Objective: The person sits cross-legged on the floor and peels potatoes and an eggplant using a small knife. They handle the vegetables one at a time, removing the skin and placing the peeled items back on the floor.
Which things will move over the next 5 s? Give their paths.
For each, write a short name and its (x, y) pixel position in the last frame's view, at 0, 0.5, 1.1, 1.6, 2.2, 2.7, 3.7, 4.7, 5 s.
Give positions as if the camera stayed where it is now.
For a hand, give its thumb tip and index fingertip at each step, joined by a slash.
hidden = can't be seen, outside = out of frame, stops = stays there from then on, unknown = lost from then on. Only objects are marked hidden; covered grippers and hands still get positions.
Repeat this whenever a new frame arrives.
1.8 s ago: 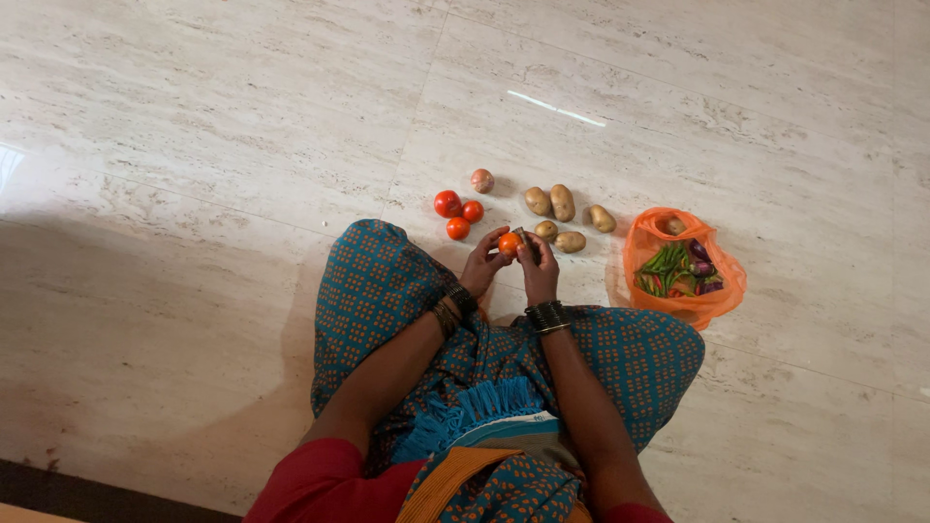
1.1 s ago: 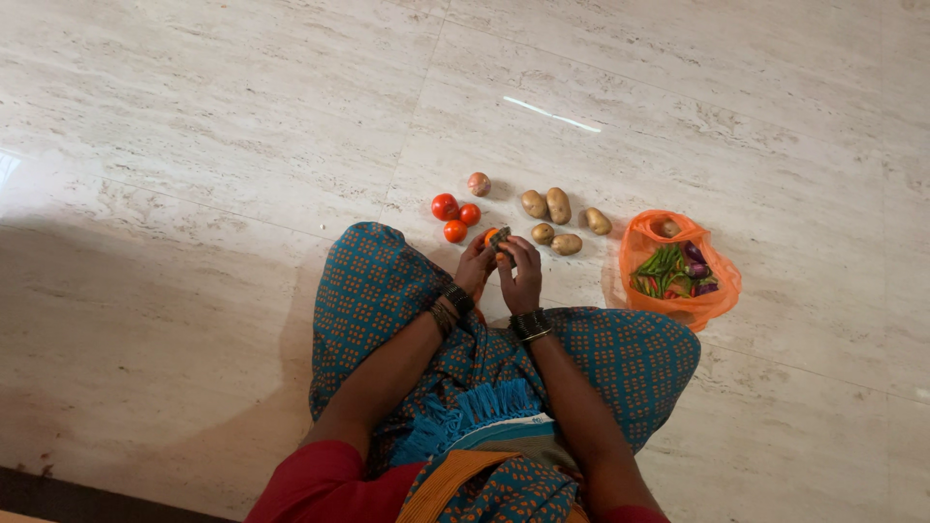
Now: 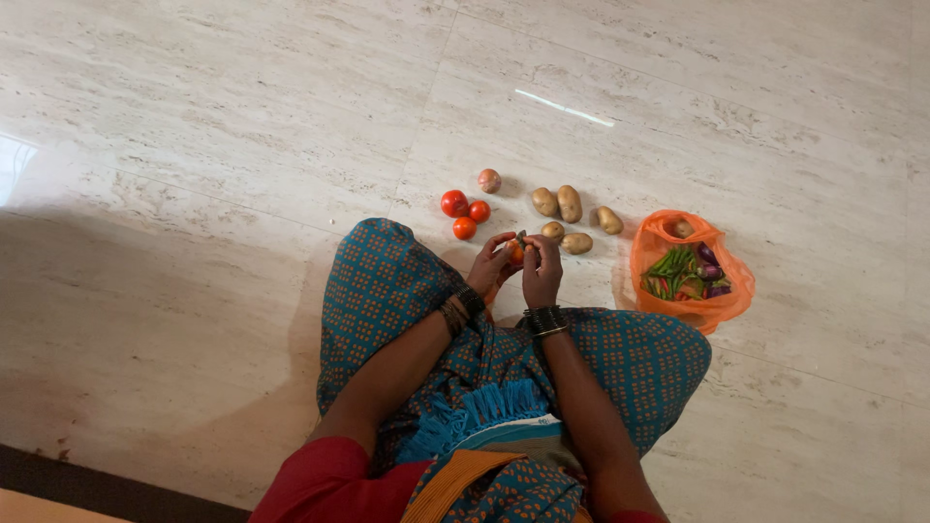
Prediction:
orange-red tomato: (516, 251) hidden hidden hidden (494, 218) (508, 223) (488, 226) (477, 233) (477, 233)
small greenish scrub cloth: (522, 238) (497, 245) (506, 234) (498, 220) (507, 211) (520, 210) (496, 213) hidden hidden
left hand: (507, 246)/(512, 237) (482, 237)/(504, 243) (493, 237)/(509, 233) (490, 227)/(502, 226) (479, 214)/(488, 209) (497, 225)/(499, 213) (451, 206)/(446, 199) (436, 221)/(432, 211) (436, 219)/(431, 210)
right hand: (529, 248)/(527, 240) (503, 257)/(501, 248) (512, 247)/(508, 233) (503, 235)/(502, 219) (505, 226)/(512, 205) (521, 224)/(523, 212) (491, 233)/(498, 209) (677, 263)/(685, 262) (660, 232)/(687, 217)

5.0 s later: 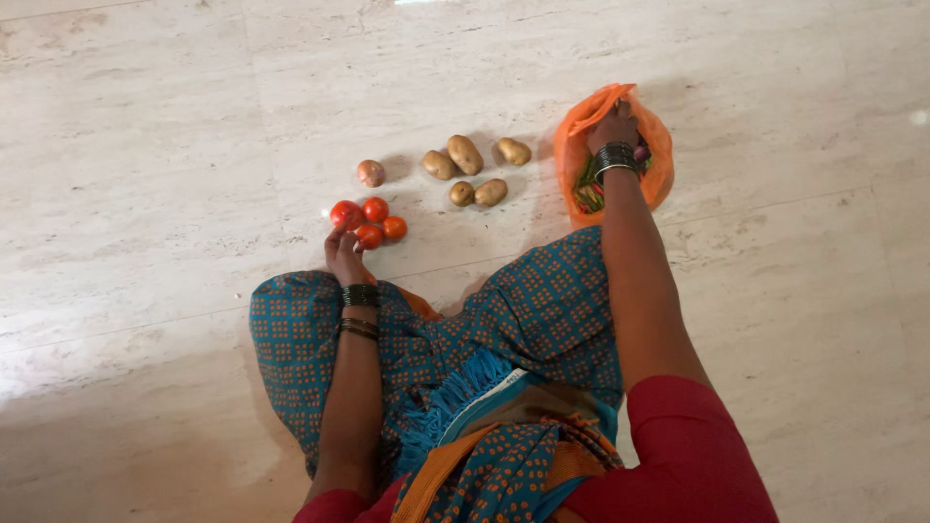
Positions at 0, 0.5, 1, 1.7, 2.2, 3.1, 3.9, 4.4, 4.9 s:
light brown potato: hidden hidden hidden (471, 234) (425, 276) (407, 254) stops
left hand: (349, 234)/(342, 226) (349, 237)/(341, 227) (347, 236)/(340, 228) (429, 258)/(432, 247) (407, 267)/(415, 259) (390, 248)/(407, 241) stops
right hand: (590, 126)/(612, 93) (584, 115)/(613, 96) (587, 138)/(612, 120) (470, 216)/(472, 221) (435, 245)/(444, 252) (406, 264)/(386, 250) (417, 250)/(398, 233) stops

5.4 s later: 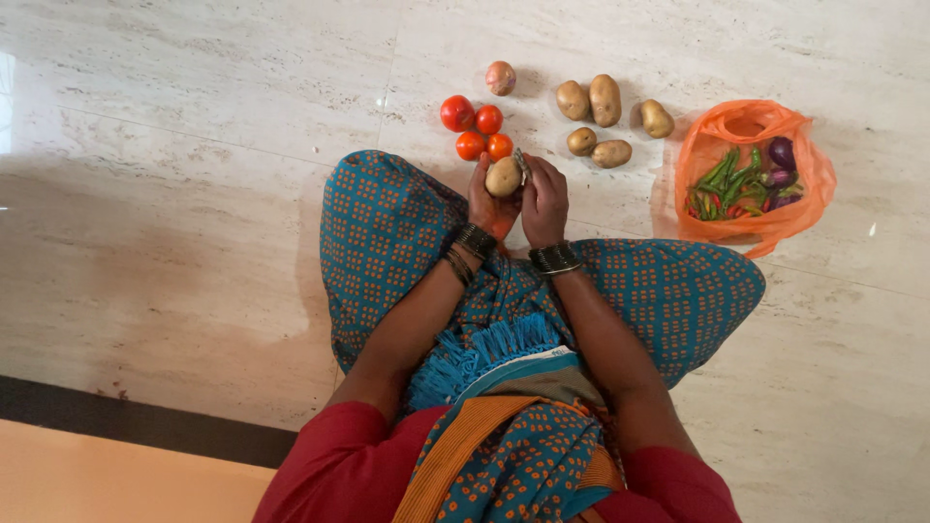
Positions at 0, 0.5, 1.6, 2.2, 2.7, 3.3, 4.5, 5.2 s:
light brown potato: (503, 177) (504, 176) (497, 168) (496, 157) (505, 162) (515, 161) (520, 174) (519, 168)
left hand: (480, 156)/(512, 158) (482, 154)/(506, 155) (478, 151)/(502, 148) (471, 149)/(499, 141) (487, 142)/(517, 145) (502, 144)/(514, 144) (502, 146)/(526, 153) (501, 145)/(532, 149)
right hand: (529, 183)/(525, 155) (526, 183)/(519, 155) (515, 182)/(518, 156) (514, 183)/(509, 159) (503, 192)/(500, 168) (515, 185)/(511, 162) (527, 174)/(525, 156) (518, 179)/(515, 162)

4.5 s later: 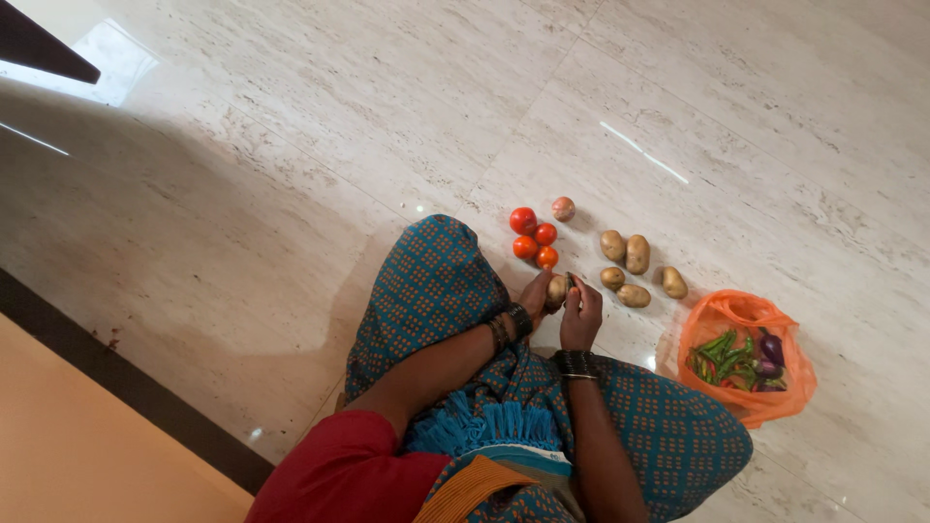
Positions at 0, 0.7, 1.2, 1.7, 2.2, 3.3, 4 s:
small greenish scrub cloth: (570, 283) (562, 279) (563, 278) (566, 277) (558, 280) (569, 264) (569, 272)
left hand: (548, 265)/(565, 278) (546, 266)/(568, 278) (547, 266)/(564, 278) (551, 268)/(564, 275) (546, 261)/(563, 272) (538, 248)/(558, 261) (533, 255)/(556, 268)

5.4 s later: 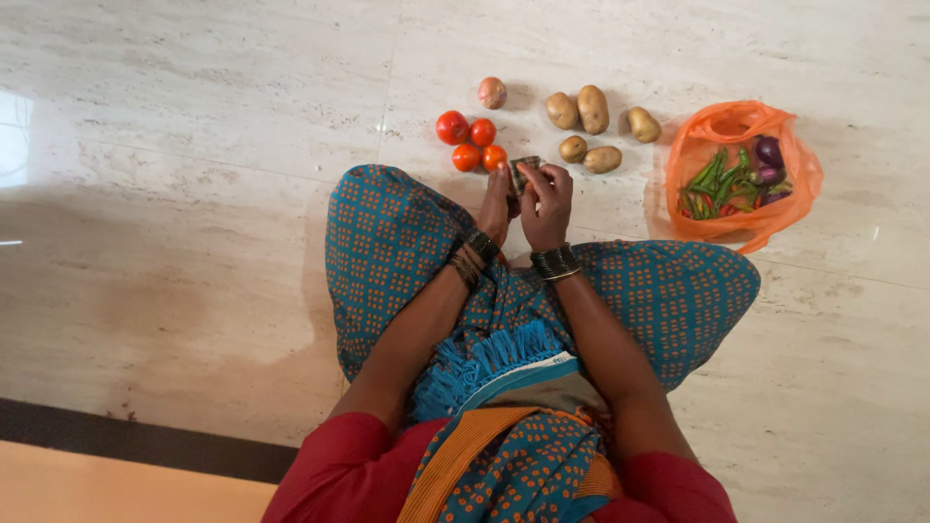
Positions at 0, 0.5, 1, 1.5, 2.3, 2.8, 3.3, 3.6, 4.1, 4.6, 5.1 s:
light brown potato: (514, 183) (508, 183) (501, 182) (483, 185) (494, 189) (488, 187) (497, 184) (503, 182) (524, 190) (508, 181) (491, 172)
small greenish scrub cloth: (523, 170) (512, 170) (512, 173) (488, 184) (507, 174) (497, 176) (498, 188) (518, 173) (527, 174) (494, 195) (494, 195)
left hand: (500, 167)/(515, 173) (504, 174)/(530, 169) (488, 168)/(515, 165) (469, 166)/(492, 162) (479, 168)/(499, 166) (473, 166)/(493, 162) (488, 167)/(506, 167) (480, 162)/(509, 164) (514, 176)/(532, 175) (502, 181)/(515, 170) (468, 156)/(492, 158)
right hand: (530, 186)/(522, 165) (520, 181)/(518, 160) (517, 187)/(518, 163) (497, 202)/(498, 176) (509, 186)/(509, 165) (503, 187)/(500, 168) (508, 196)/(501, 174) (523, 185)/(523, 164) (531, 183)/(530, 162) (495, 207)/(499, 176) (490, 215)/(503, 180)

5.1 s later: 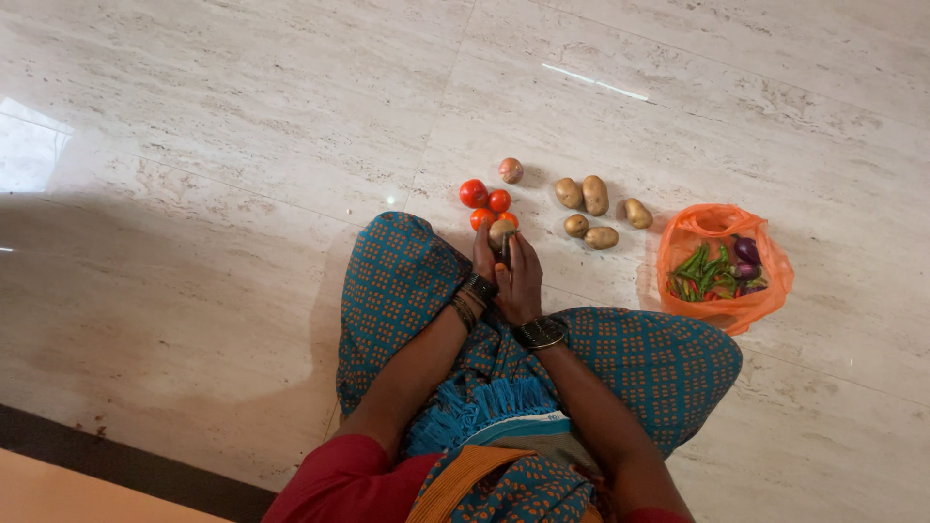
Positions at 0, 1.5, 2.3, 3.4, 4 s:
small greenish scrub cloth: (506, 247) (507, 229) (526, 233) (514, 232) (513, 233)
left hand: (483, 217)/(503, 222) (487, 216)/(515, 223) (498, 222)/(518, 223) (494, 221)/(514, 231) (493, 229)/(517, 236)
right hand: (500, 264)/(515, 236) (506, 261)/(512, 232) (524, 250)/(530, 227) (512, 256)/(510, 234) (508, 255)/(505, 237)

